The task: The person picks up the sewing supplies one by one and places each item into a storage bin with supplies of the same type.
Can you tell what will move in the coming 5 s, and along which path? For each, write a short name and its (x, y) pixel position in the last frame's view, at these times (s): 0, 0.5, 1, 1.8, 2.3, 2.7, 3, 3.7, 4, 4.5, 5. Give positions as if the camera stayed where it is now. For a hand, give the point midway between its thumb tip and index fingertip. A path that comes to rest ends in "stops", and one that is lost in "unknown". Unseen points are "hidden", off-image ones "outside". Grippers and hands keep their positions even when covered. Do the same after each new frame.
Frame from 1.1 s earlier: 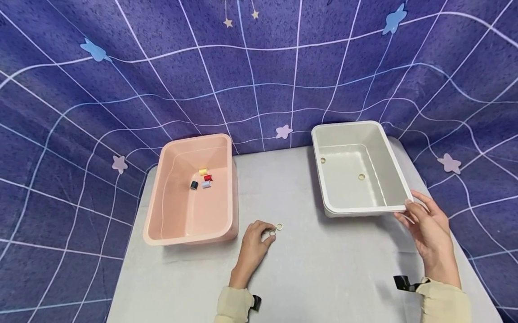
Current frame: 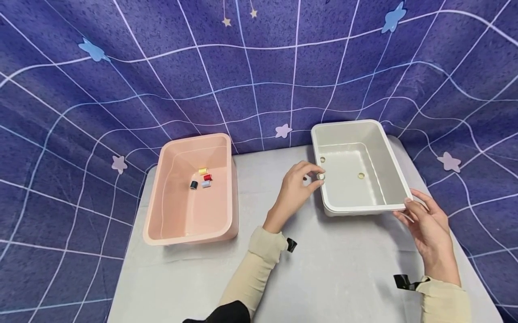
gold ring thimble: (321, 177) (343, 153) (358, 138) hidden hidden hidden hidden hidden hidden hidden hidden
left hand: (319, 177) (340, 152) (354, 137) (363, 143) (349, 160) (347, 162) (348, 166) (350, 167) (350, 164) (360, 156) (378, 142)

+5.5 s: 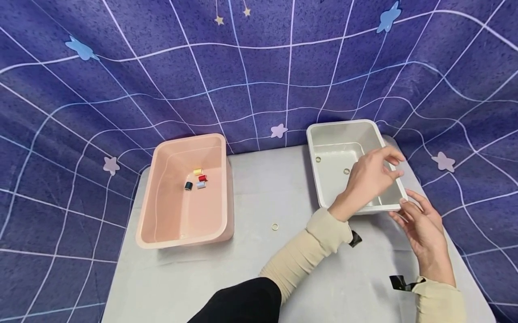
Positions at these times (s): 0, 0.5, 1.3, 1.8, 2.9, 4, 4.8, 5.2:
gold ring thimble: (274, 227) (274, 227) (274, 227) (274, 227) (275, 226) (275, 228) (285, 215) (303, 199)
left hand: (398, 166) (392, 203) (317, 223) (279, 222) (275, 226) (274, 228) (285, 215) (304, 200)

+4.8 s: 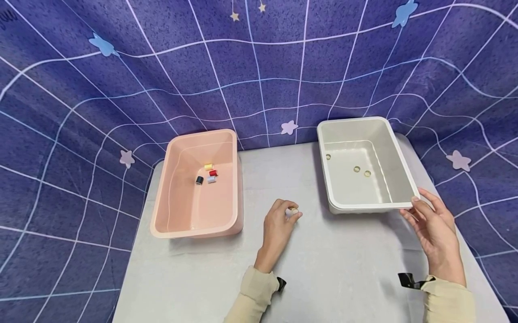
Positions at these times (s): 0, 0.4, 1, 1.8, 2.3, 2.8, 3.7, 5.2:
gold ring thimble: (295, 211) (313, 195) (344, 168) (368, 140) hidden hidden hidden hidden
left hand: (295, 210) (313, 196) (344, 170) (370, 142) (367, 141) (348, 148) (347, 158) (353, 151)

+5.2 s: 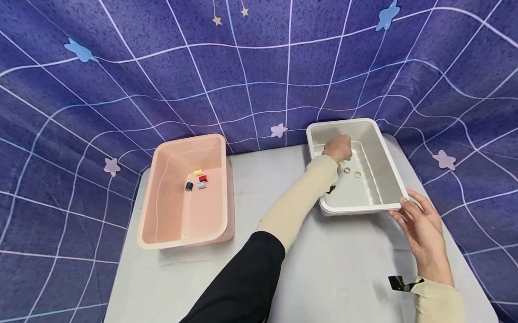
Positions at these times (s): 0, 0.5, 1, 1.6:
left hand: (342, 153) (363, 143) (365, 172) unknown

